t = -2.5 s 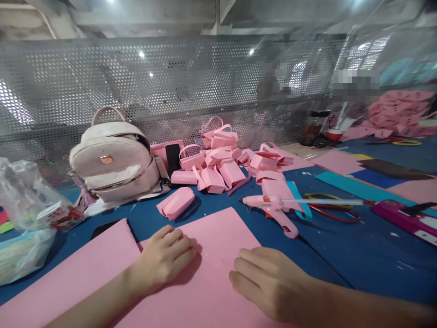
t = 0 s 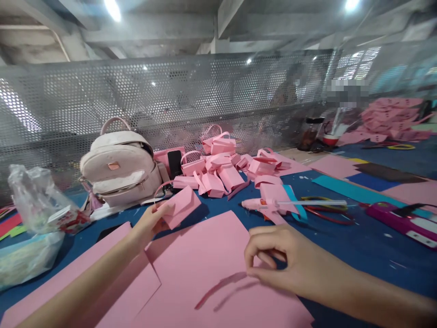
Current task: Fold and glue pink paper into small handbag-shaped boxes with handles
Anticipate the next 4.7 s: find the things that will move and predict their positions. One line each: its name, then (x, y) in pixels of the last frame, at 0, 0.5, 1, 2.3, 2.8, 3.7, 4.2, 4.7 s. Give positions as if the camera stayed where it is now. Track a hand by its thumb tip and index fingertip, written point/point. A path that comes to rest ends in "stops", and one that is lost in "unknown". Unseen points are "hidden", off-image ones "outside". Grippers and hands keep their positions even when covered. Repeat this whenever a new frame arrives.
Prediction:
small pink paper handbag with handle: (180, 208) (199, 248) hidden (199, 244) (191, 239) (197, 238) stops
narrow pink paper strip: (219, 285) (202, 270) (203, 258) (202, 256) (192, 257) (203, 251) (205, 255) (201, 249)
left hand: (178, 202)/(180, 204) (186, 226)/(203, 241) unknown
right hand: (252, 267)/(252, 276) (224, 260)/(228, 261) (231, 247)/(231, 250) (223, 235)/(223, 241) (210, 270)/(195, 251) (215, 235)/(216, 208) (209, 248)/(205, 217) (209, 232)/(206, 215)

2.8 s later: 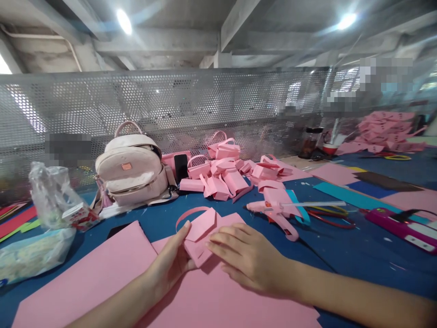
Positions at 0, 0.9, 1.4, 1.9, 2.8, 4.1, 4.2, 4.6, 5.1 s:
small pink paper handbag with handle: (203, 235) (208, 236) (205, 237) (205, 234) (207, 227) (212, 236) (211, 235) (210, 228) (213, 227)
narrow pink paper strip: (204, 252) (213, 246) (214, 251) (210, 245) (211, 236) (220, 246) (220, 245) (218, 236) (220, 237)
left hand: (192, 222)/(207, 225) (193, 221)/(206, 224) (204, 247)/(194, 220) (202, 239)/(200, 229) (192, 234)/(197, 223) (202, 244)/(197, 229) (199, 241)/(190, 234) (193, 237)/(187, 237) (196, 243)/(195, 240)
right hand: (222, 264)/(207, 246) (224, 233)/(224, 208) (218, 245)/(213, 217) (219, 230)/(214, 215) (228, 214)/(218, 209) (226, 213)/(218, 213) (225, 213)/(218, 213) (227, 209)/(220, 207) (226, 212)/(221, 207)

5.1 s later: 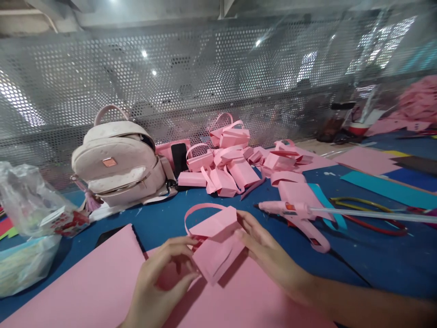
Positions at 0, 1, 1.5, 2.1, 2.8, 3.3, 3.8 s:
small pink paper handbag with handle: (217, 243) (203, 245) stops
narrow pink paper strip: (227, 256) (216, 259) (214, 252) (214, 258) (211, 256) (212, 252) (215, 251)
left hand: (195, 266)/(194, 262) (208, 270)/(205, 286) (203, 272)/(205, 288) (199, 269)/(195, 276) (197, 262)/(189, 277) (196, 264)/(185, 278) (201, 263)/(190, 275)
right hand: (235, 224)/(228, 211) (233, 284)/(210, 250) (231, 304)/(206, 269) (229, 304)/(201, 275) (231, 274)/(207, 248) (230, 261)/(211, 233) (234, 252)/(217, 220)

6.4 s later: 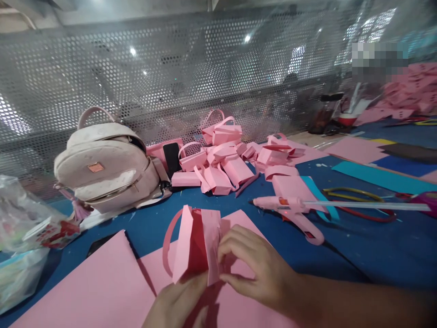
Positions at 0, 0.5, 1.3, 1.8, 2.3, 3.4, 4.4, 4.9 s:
small pink paper handbag with handle: (201, 244) (201, 246) (200, 242) (201, 242) (201, 242) (201, 241) (204, 258) (204, 256)
narrow pink paper strip: (214, 248) (218, 250) (216, 246) (213, 245) (212, 245) (215, 252) (220, 275) (215, 279)
left hand: (204, 300)/(216, 274) (212, 301)/(225, 280) (209, 294)/(222, 275) (209, 295)/(223, 276) (209, 296)/(221, 273) (200, 274)/(211, 274) (207, 280)/(203, 271) (201, 279)/(205, 276)
right hand: (220, 276)/(223, 268) (231, 269)/(226, 270) (228, 266)/(219, 235) (225, 269)/(218, 211) (224, 268)/(215, 211) (225, 261)/(214, 257) (219, 273)/(217, 270) (219, 273)/(222, 276)

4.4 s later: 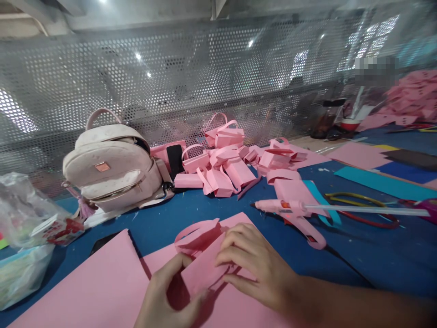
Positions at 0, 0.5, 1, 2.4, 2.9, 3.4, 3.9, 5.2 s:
small pink paper handbag with handle: (206, 258) (207, 255) (210, 256) (209, 254) (207, 251) (205, 251) (203, 247) (203, 246)
narrow pink paper strip: (222, 274) (218, 278) (219, 277) (213, 270) (213, 266) (211, 272) (208, 268) (205, 256)
left hand: (209, 279)/(205, 270) (203, 278)/(207, 276) (202, 278)/(200, 285) (191, 265)/(193, 288) (189, 265)/(191, 283) (200, 275)/(199, 265) (199, 272)/(198, 271) (193, 262)/(187, 264)
right hand: (221, 272)/(220, 269) (221, 273)/(224, 275) (228, 254)/(238, 268) (227, 251)/(237, 260) (228, 249)/(231, 256) (225, 272)/(222, 273) (226, 275)/(211, 265) (221, 255)/(225, 249)

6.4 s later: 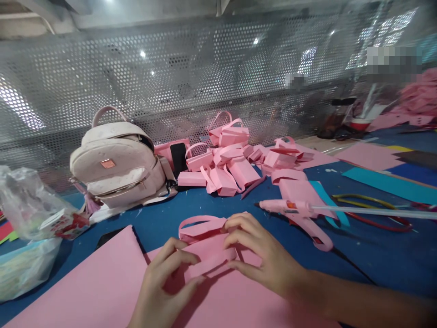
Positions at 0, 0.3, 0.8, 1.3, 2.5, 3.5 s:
narrow pink paper strip: (210, 262) (209, 261) (209, 260) (211, 263) (212, 268) (215, 271)
left hand: (201, 270)/(199, 267) (199, 267)/(197, 263) (198, 263)/(196, 264) (199, 265)/(196, 265) (197, 263)/(195, 246) (205, 272)/(198, 279)
right hand: (227, 260)/(227, 253) (227, 257)/(228, 252) (227, 256)/(229, 254) (227, 257)/(229, 257) (228, 258)/(233, 265) (239, 252)/(241, 257)

